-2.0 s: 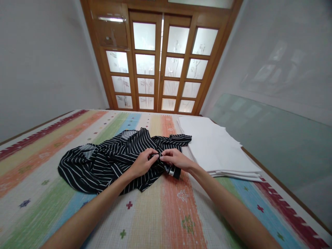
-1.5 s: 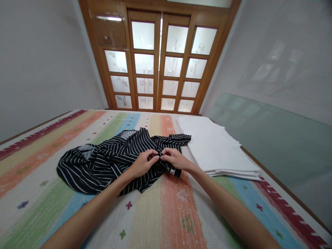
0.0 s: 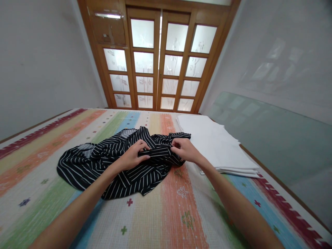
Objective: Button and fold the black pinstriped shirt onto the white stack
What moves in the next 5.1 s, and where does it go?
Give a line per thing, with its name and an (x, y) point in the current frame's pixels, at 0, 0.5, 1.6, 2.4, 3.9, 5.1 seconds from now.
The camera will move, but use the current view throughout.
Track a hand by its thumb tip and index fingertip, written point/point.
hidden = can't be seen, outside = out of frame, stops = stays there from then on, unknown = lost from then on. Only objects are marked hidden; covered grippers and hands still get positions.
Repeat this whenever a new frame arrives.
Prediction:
left hand: (149, 155)/(150, 152) (149, 155)/(150, 154) (151, 154)/(152, 155) (145, 156)/(143, 158) (150, 156)/(151, 152) (149, 153)/(150, 152)
right hand: (173, 148)/(173, 150) (152, 155)/(152, 155) (153, 154)/(152, 157) (158, 151)/(155, 151) (152, 151)/(152, 152) (151, 152)/(150, 152)

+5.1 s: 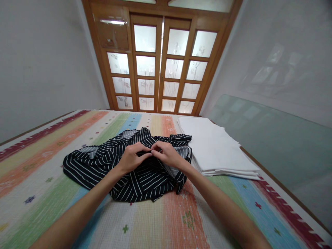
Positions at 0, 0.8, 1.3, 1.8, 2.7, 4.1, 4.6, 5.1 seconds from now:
left hand: (151, 153)/(151, 152) (143, 155)/(141, 155) (146, 155)/(145, 154) (148, 159)/(150, 155) (148, 157)/(148, 157) (146, 156)/(144, 157) (144, 156)/(145, 156) (143, 158)/(143, 159)
right hand: (152, 152)/(152, 153) (169, 149)/(169, 150) (151, 157)/(150, 157) (151, 155)/(150, 156) (147, 156)/(150, 157) (145, 160)/(145, 157) (146, 158)/(145, 158) (157, 150)/(155, 152)

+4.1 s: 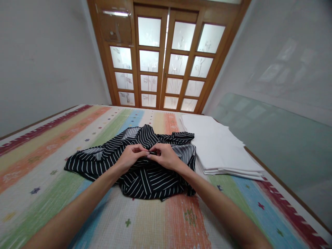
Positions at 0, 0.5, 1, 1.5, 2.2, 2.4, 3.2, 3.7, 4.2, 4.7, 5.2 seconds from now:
right hand: (148, 156)/(148, 154) (149, 154)/(148, 155) (160, 147)/(158, 149) (164, 149)/(161, 147) (151, 152)/(149, 153) (150, 152)/(149, 153) (153, 154)/(151, 152) (153, 153)/(151, 154) (162, 146)/(161, 147) (158, 148)/(154, 146) (149, 151)/(148, 152)

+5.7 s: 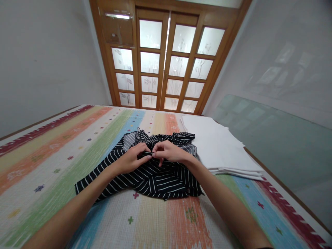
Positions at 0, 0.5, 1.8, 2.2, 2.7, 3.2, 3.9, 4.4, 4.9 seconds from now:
left hand: (151, 157)/(150, 156) (150, 149)/(150, 153) (149, 164)/(151, 150) (152, 151)/(152, 152) (148, 149)/(150, 148) (152, 154)/(151, 153) (153, 152)/(153, 154) (153, 149)/(153, 149) (151, 149)/(153, 150)
right hand: (153, 156)/(154, 156) (152, 149)/(150, 152) (170, 148)/(169, 150) (165, 146)/(161, 144) (152, 149)/(150, 149) (155, 157)/(156, 156) (155, 149)/(156, 149) (156, 146)/(156, 147) (153, 148)/(154, 150)

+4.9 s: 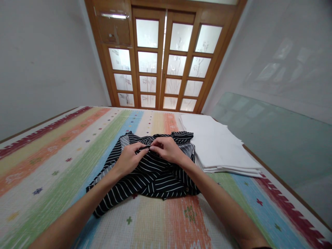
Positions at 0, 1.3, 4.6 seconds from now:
black pinstriped shirt: (146, 169) (150, 164) (83, 133)
left hand: (148, 149)/(151, 150) (157, 154)/(158, 150) (111, 139)/(104, 136)
right hand: (150, 148)/(151, 150) (177, 173)/(187, 177) (237, 145)/(235, 146)

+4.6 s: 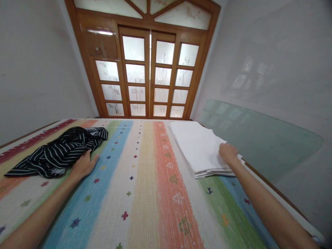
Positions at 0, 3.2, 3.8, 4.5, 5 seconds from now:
white collared shirt: (200, 145) (147, 180) (146, 178) (141, 176) (137, 174)
right hand: (222, 148)/(221, 149) (162, 149)/(163, 139) (178, 135)/(176, 134) (151, 155)/(150, 144) (180, 123)/(179, 124)

